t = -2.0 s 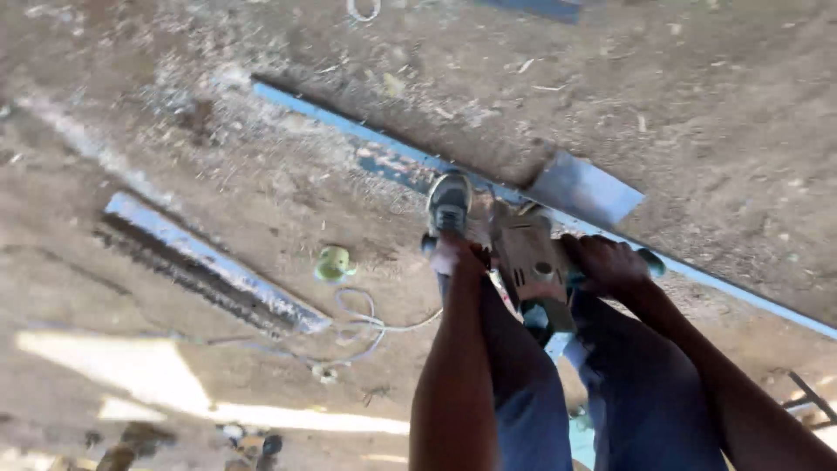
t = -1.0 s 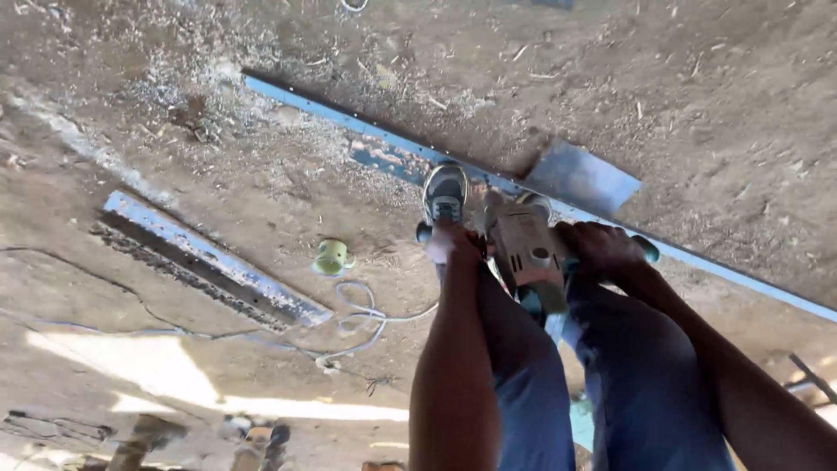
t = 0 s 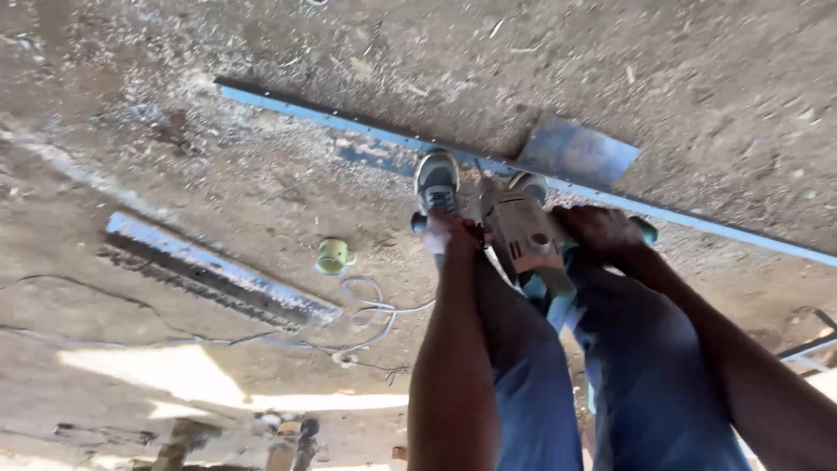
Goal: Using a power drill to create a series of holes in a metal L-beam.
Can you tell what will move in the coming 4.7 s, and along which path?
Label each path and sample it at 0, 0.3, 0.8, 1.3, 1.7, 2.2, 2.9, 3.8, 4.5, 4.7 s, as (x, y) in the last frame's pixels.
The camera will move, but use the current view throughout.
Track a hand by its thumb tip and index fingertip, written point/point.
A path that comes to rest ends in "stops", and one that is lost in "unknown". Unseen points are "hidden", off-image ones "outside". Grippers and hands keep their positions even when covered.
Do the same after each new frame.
left hand: (473, 249)/(455, 228) (474, 253)/(454, 233) (466, 242)/(452, 227) (449, 227)/(449, 225) (437, 220)/(456, 218) (480, 245)/(458, 235) (472, 228)/(462, 230) (475, 233)/(459, 229) (473, 232)/(461, 234) (443, 216)/(453, 218)
right hand: (570, 241)/(562, 205) (554, 249)/(548, 212) (557, 257)/(551, 210) (553, 248)/(543, 213) (559, 264)/(546, 204) (562, 259)/(555, 209) stops

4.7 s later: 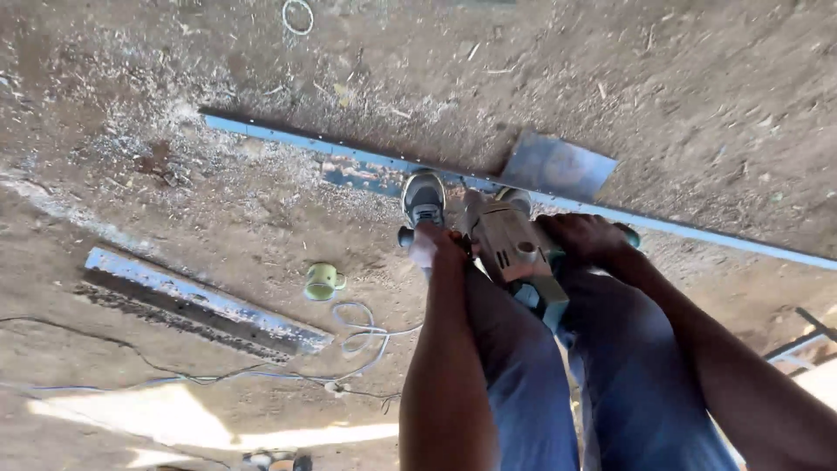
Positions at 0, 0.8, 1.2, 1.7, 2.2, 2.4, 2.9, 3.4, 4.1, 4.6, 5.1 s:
grey and green power drill: (511, 246) (511, 240) (505, 250) (508, 248) (506, 243) (500, 249) (547, 341) (497, 297) (473, 257) (479, 258) (470, 253)
left hand: (434, 228)/(445, 229) (462, 243)/(449, 245) (453, 237)/(429, 234) (451, 235)/(444, 244) (455, 246)/(437, 232) (446, 231)/(421, 220) (456, 300)/(451, 312) (411, 248)/(414, 252) (391, 202)/(400, 212) (400, 208)/(402, 217) (384, 216)/(389, 221)
right hand: (554, 261)/(540, 218) (557, 249)/(540, 205) (551, 267)/(539, 226) (547, 271)/(538, 217) (555, 253)/(533, 210) (552, 269)/(534, 230) (599, 358)/(570, 307) (545, 300)/(519, 265) (511, 280)/(501, 237) (506, 282)/(507, 234) (523, 262)/(500, 227)

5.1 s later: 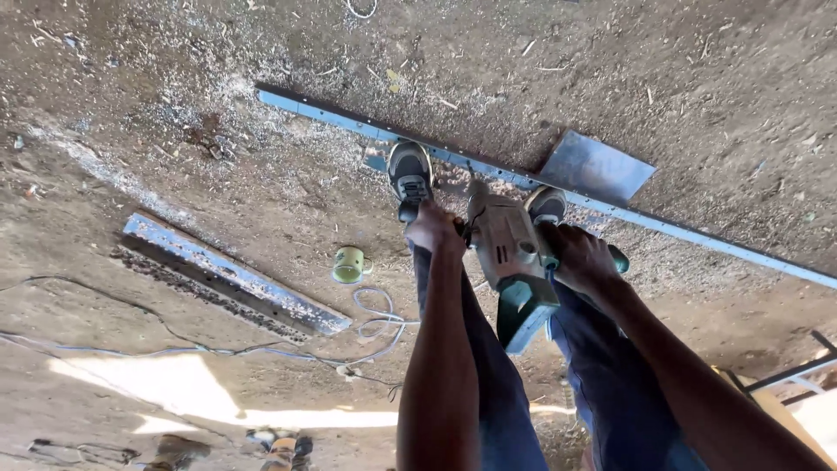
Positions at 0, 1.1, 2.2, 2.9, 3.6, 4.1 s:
grey and green power drill: (507, 249) (498, 247) (510, 235) (497, 240) (495, 244) (487, 238)
left hand: (429, 206)/(432, 211) (464, 251)/(453, 234) (456, 197)/(442, 201) (424, 205)/(429, 209) (418, 201)/(432, 209) (447, 201)/(448, 212)
right hand: (557, 262)/(538, 227) (548, 271)/(535, 224) (540, 283)/(544, 222) (540, 271)/(533, 223) (534, 271)/(529, 226) (538, 263)/(529, 217)

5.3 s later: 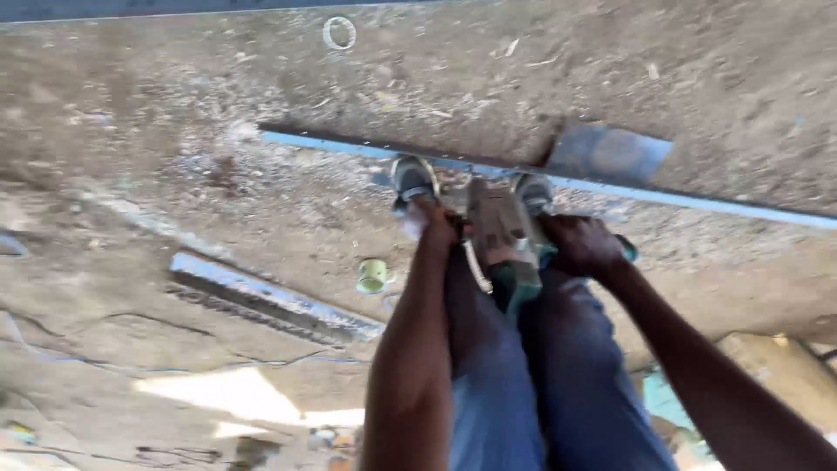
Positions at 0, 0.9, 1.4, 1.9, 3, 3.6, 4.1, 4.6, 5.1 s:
grey and green power drill: (504, 235) (509, 231) (505, 227) (533, 271) (507, 234) (505, 239) (506, 240) (481, 222) (474, 236)
left hand: (459, 200)/(461, 208) (428, 192)/(443, 198) (422, 223)/(445, 225) (446, 228)/(444, 242) (413, 203)/(422, 209) (414, 206)/(418, 208) (416, 210)/(417, 213) (421, 216)/(405, 210) (424, 250)/(411, 227)
right hand: (554, 261)/(540, 214) (556, 262)/(543, 215) (567, 242)/(556, 210) (590, 296)/(570, 241) (553, 242)/(532, 204) (560, 248)/(532, 209) (555, 244)/(530, 212) (528, 239)/(521, 202) (530, 223)/(515, 209)

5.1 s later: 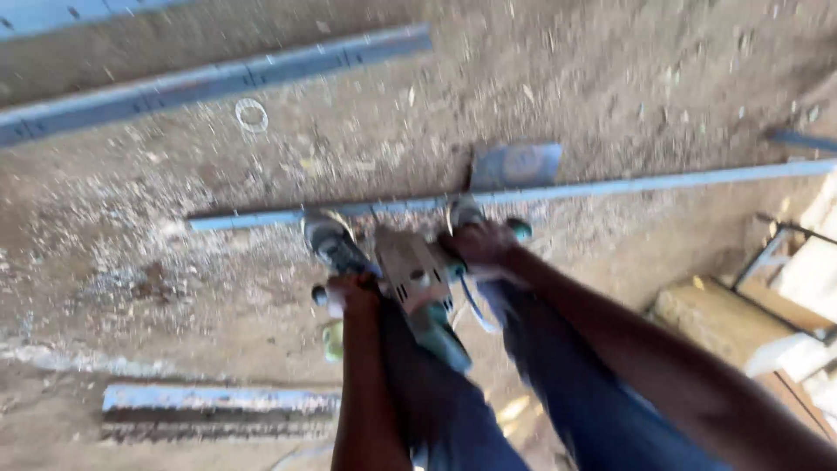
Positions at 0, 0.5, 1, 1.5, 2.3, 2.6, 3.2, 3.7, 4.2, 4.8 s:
grey and green power drill: (413, 272) (408, 275) (411, 262) (415, 257) (418, 260) (410, 261) (415, 265) (411, 263) (420, 257) (417, 254)
left hand: (371, 300)/(352, 282) (331, 267)/(355, 273) (334, 269)/(336, 261) (346, 253)/(355, 256) (337, 252)/(354, 254) (336, 256)/(342, 253) (340, 260)/(352, 257) (351, 255)/(359, 255) (366, 251)/(371, 256) (340, 249)/(356, 250)
right hand: (457, 246)/(441, 238) (447, 256)/(435, 243) (460, 272)/(436, 237) (450, 286)/(432, 226) (454, 289)/(442, 233) (457, 290)/(437, 230) (452, 295)/(436, 237) (448, 289)/(436, 233) (465, 287)/(443, 229) (458, 282)/(441, 232)

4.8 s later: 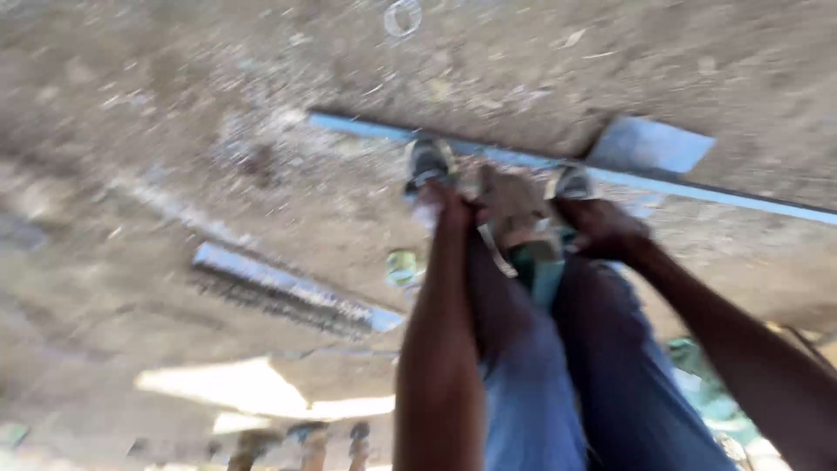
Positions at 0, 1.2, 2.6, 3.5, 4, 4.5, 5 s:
grey and green power drill: (518, 216) (533, 223) (520, 220) (569, 319) (577, 326) (530, 328) (481, 320)
long blue metal L-beam with holes: (636, 182) (636, 182) (636, 182) (636, 182) (636, 182) (602, 173) (564, 148)
left hand: (439, 185)/(454, 191) (426, 183)/(438, 186) (439, 181)/(460, 187) (481, 268)/(458, 277) (506, 309)/(505, 336) (513, 318)/(526, 335) (482, 321)/(493, 342)
right hand: (556, 259)/(553, 201) (575, 265)/(568, 196) (565, 265)/(554, 198) (615, 344)/(602, 297) (616, 311)/(588, 273) (568, 143)/(558, 117) (531, 135)/(526, 127)

